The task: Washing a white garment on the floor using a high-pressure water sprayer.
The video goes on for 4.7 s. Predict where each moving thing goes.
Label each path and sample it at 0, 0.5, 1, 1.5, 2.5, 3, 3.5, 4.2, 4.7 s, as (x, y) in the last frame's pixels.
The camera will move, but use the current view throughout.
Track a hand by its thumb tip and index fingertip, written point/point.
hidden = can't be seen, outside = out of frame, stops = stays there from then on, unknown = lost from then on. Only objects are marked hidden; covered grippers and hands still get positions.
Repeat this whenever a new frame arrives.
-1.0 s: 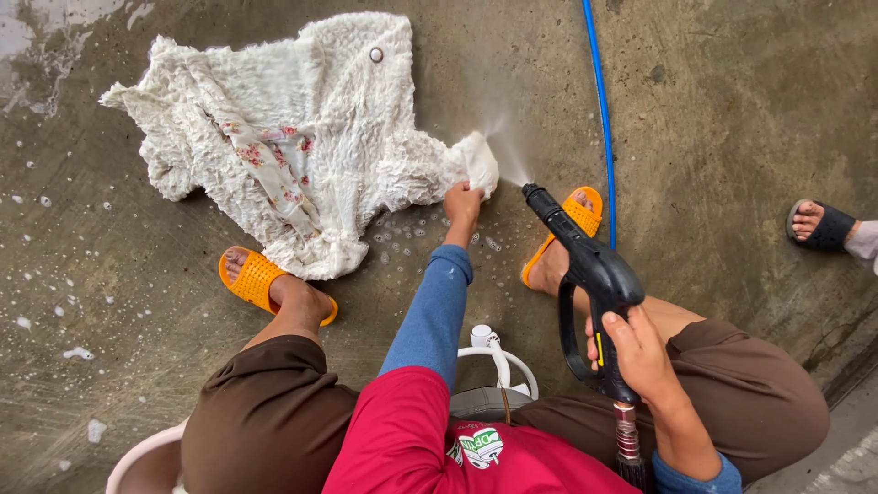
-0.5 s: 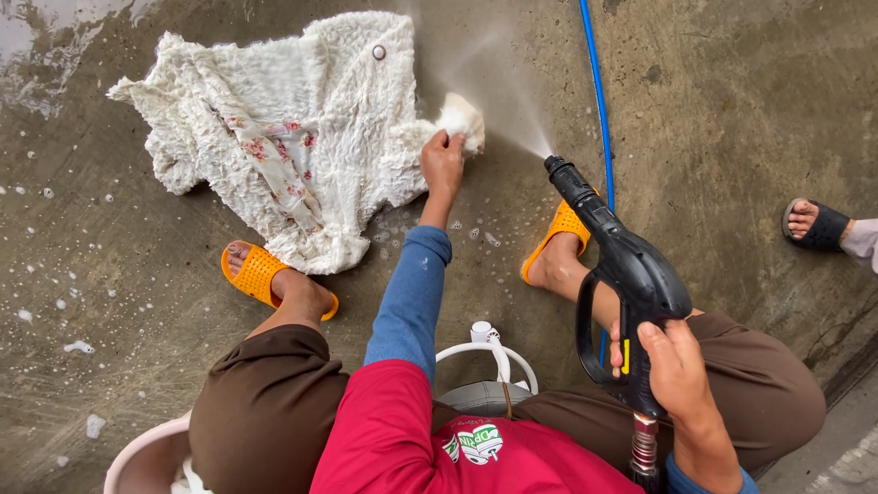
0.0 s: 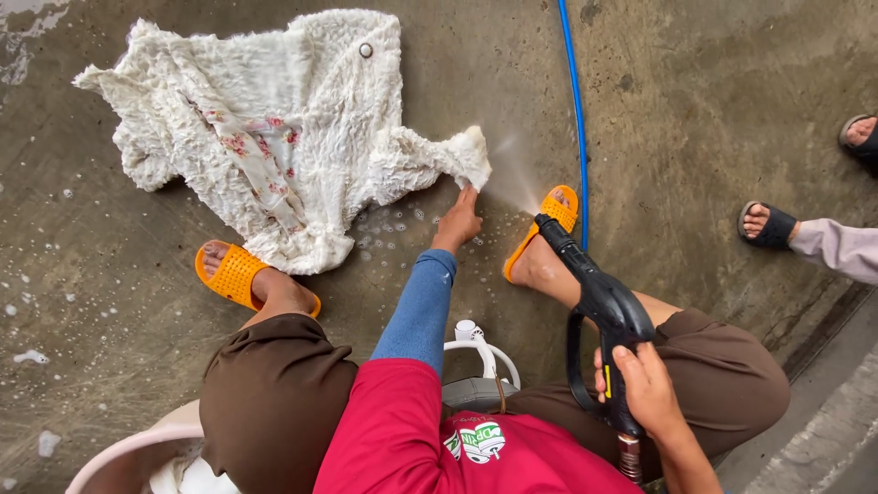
black pressure sprayer gun: (608, 310) (587, 298) (599, 304) (609, 302) (588, 308) (610, 307) (584, 311) (601, 308) (617, 309)
left hand: (478, 219)/(475, 185) (479, 226)/(474, 190) (467, 193)/(472, 185) (479, 167)/(463, 168) (474, 199)/(469, 203) (472, 188)/(467, 198) (480, 233)/(480, 213) (464, 181)/(453, 189) (455, 171)/(452, 162)
right hand: (618, 348)/(608, 353) (597, 332)/(581, 344) (610, 342)/(593, 355) (619, 346)/(602, 348) (597, 343)/(580, 356) (620, 349)/(602, 355) (593, 347)/(582, 355) (611, 351)/(592, 357) (625, 355)/(608, 351)

